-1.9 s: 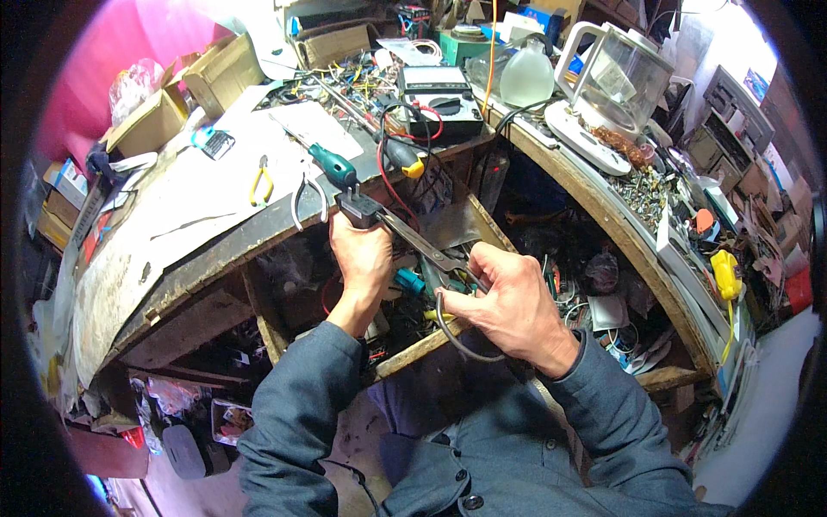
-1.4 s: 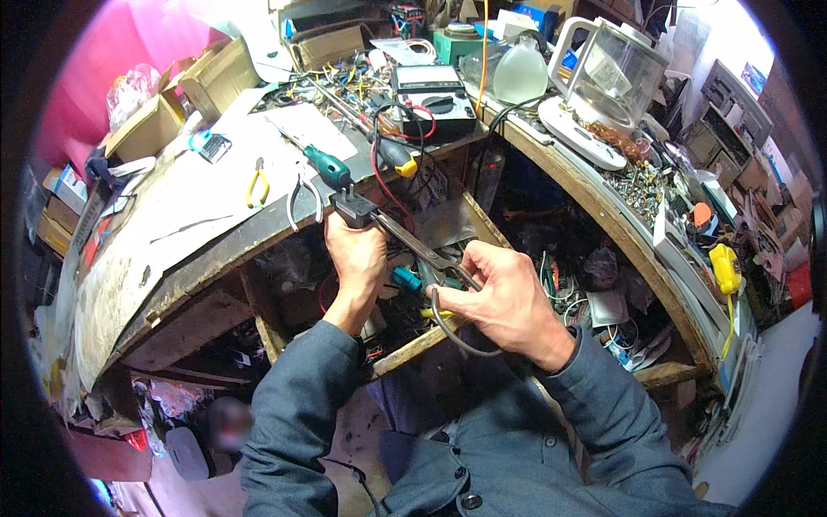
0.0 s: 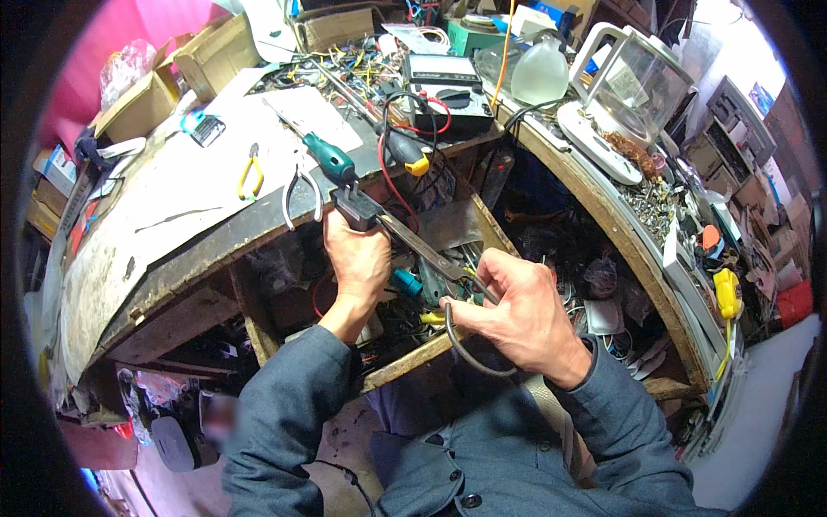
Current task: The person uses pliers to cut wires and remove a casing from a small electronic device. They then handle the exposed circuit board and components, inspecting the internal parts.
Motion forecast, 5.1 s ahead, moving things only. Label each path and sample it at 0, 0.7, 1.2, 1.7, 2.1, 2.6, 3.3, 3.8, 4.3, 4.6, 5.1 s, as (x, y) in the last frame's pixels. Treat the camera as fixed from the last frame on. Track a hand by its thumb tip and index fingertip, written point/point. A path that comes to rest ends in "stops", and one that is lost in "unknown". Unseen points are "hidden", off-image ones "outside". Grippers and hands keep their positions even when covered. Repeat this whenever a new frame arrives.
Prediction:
large metal scissors: (451, 269) (437, 270) (436, 263) (441, 260) (444, 262) (444, 262) (440, 255) (460, 202) (443, 267) stops
right hand: (451, 303)/(490, 295) (443, 312)/(476, 290) (441, 309)/(475, 284) (447, 300)/(488, 290) (448, 299)/(491, 292) (447, 300)/(487, 295) (421, 272)/(451, 278) (454, 244)/(492, 231) (457, 308)/(495, 289) (457, 304)/(494, 284) (452, 304)/(487, 282)

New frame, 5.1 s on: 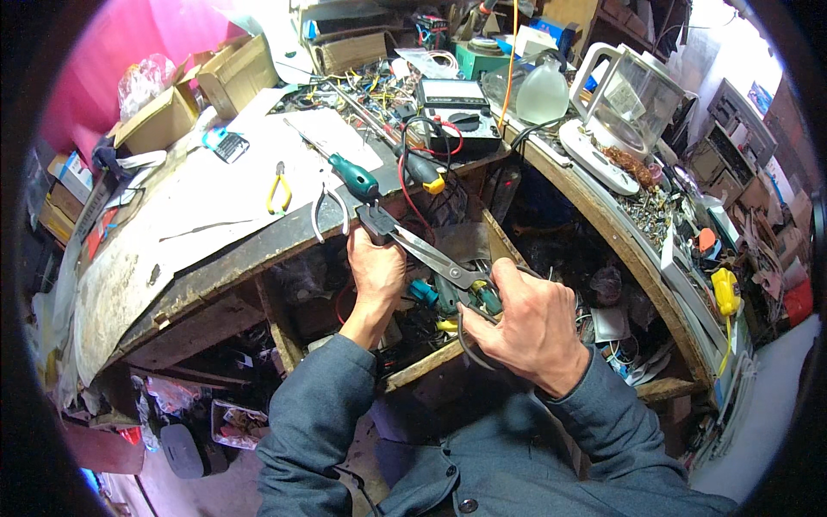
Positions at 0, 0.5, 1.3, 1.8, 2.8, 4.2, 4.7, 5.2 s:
large metal scissors: (456, 273) (456, 271) (451, 268) (451, 265) (448, 279) (452, 276) (453, 273) (460, 251)
right hand: (467, 308)/(499, 287) (470, 305)/(499, 284) (459, 306)/(487, 289) (465, 300)/(493, 278) (461, 315)/(484, 294) (464, 312)/(488, 295) (461, 308)/(494, 295) (483, 288)/(507, 260)

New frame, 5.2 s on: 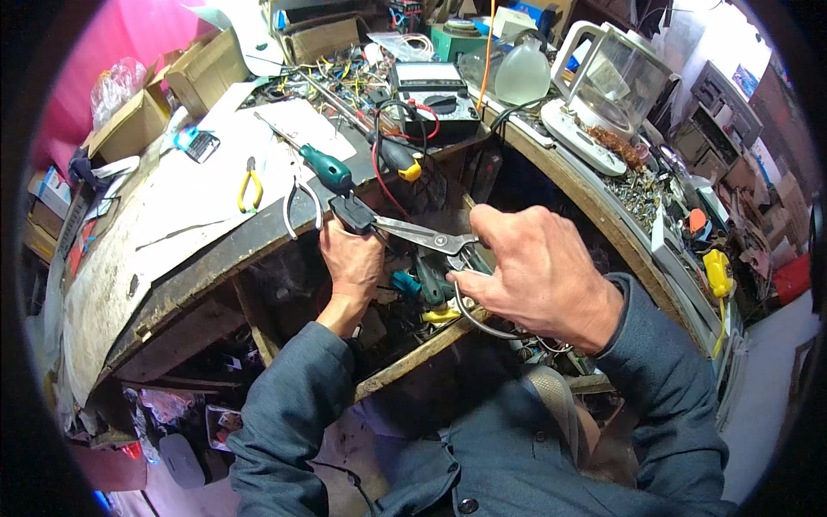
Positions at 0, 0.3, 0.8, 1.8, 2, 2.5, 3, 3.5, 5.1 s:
large metal scissors: (441, 240) (437, 256) (435, 267) (430, 268) (431, 270) (429, 266) (436, 264) (440, 260) (442, 268)
right hand: (467, 278)/(491, 248) (465, 290)/(480, 268) (444, 302)/(477, 287) (447, 299)/(470, 285) (441, 304)/(468, 294) (448, 301)/(469, 281) (449, 305)/(478, 278) (457, 297)/(485, 279) (456, 301)/(480, 288)

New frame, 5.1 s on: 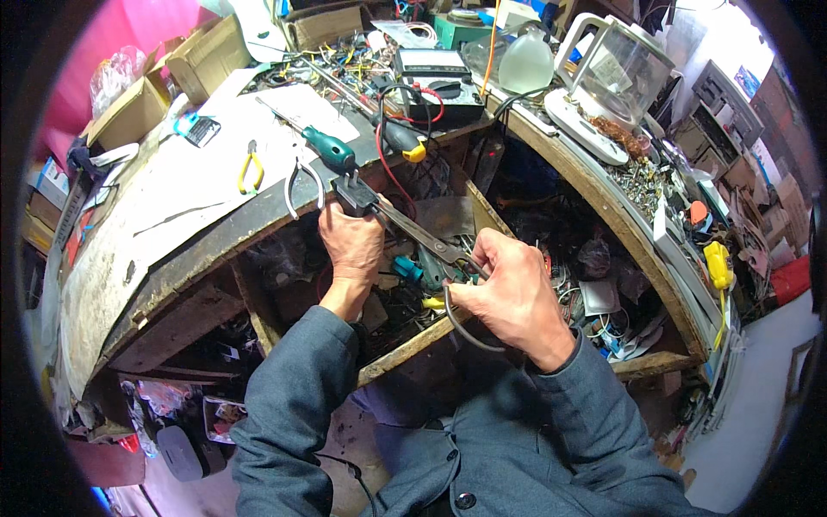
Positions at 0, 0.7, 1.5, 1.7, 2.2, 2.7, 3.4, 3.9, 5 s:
large metal scissors: (446, 252) (448, 255) (449, 242) (441, 237) (444, 246) (450, 241) (429, 248) (426, 247) (427, 240)
right hand: (460, 286)/(483, 273) (449, 289)/(482, 278) (458, 273)/(492, 252) (466, 276)/(485, 241) (447, 281)/(490, 265) (452, 281)/(496, 266) (452, 291)/(443, 247) (444, 292)/(442, 253) (445, 281)/(439, 244)

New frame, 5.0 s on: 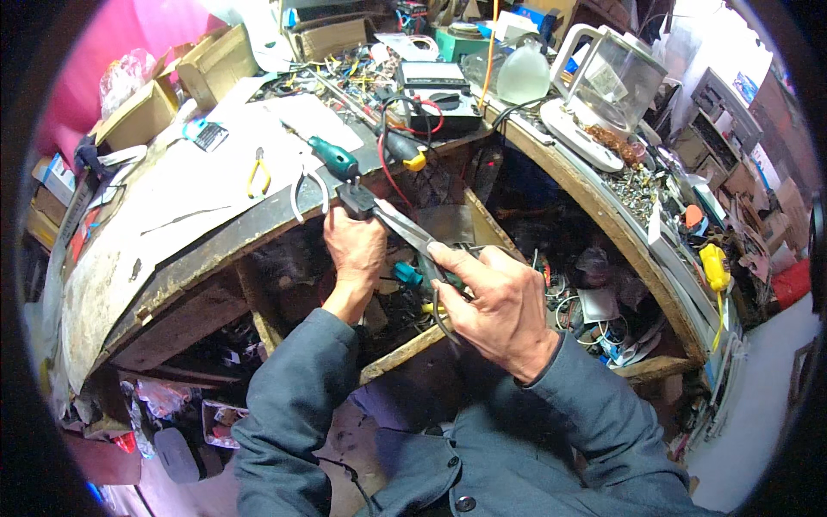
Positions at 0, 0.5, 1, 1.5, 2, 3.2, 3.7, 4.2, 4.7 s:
black power adapter: (357, 199) (357, 201) (356, 201) (355, 202) (353, 200) (393, 188) (354, 217) (343, 232) (336, 241)
large metal scissors: (426, 244) (424, 251) (417, 253) (427, 251) (431, 229) (452, 237) (431, 254) (414, 266) (408, 272)
left hand: (385, 201)/(372, 213) (385, 200)/(375, 215) (383, 199)/(374, 217) (382, 201)/(371, 216) (373, 201)/(369, 209) (409, 199)/(395, 194) (358, 227)/(331, 224) (358, 239)/(316, 227) (350, 242)/(315, 243)
right hand: (444, 284)/(438, 248) (435, 292)/(433, 256) (423, 296)/(426, 261) (437, 289)/(435, 256) (447, 263)/(444, 234) (468, 271)/(464, 237) (452, 277)/(441, 244) (441, 287)/(434, 247) (439, 297)/(428, 253)

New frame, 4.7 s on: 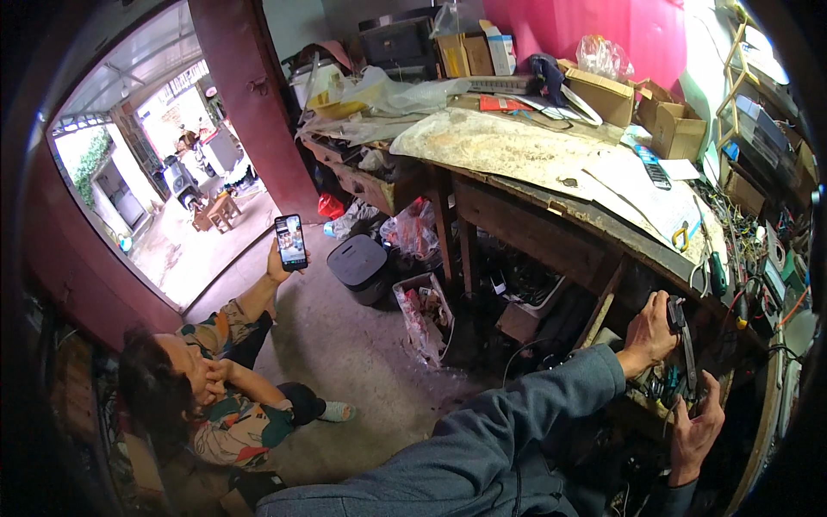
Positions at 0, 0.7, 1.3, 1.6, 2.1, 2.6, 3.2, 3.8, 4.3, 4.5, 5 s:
black power adapter: (675, 314) (677, 318) (691, 310) stops
large metal scissors: (690, 368) (695, 376) (711, 375) (716, 370) (713, 365) (724, 359) (728, 353) (713, 365) stops
left hand: (679, 323)/(666, 302) (679, 326)/(668, 307) (701, 331)/(690, 318) (699, 328)/(692, 323) (699, 324)/(691, 320) (694, 326)/(691, 327) (696, 328)/(691, 327) (704, 327)/(698, 325) stops
right hand: (684, 398)/(706, 370) (687, 403)/(703, 386) (697, 403)/(719, 386) (703, 396)/(723, 380) (698, 393)/(719, 370) (722, 387)/(731, 367) (728, 379)/(734, 362) (695, 393)/(719, 370) (684, 392)/(710, 371) (688, 394)/(713, 371) (693, 391)/(716, 371)

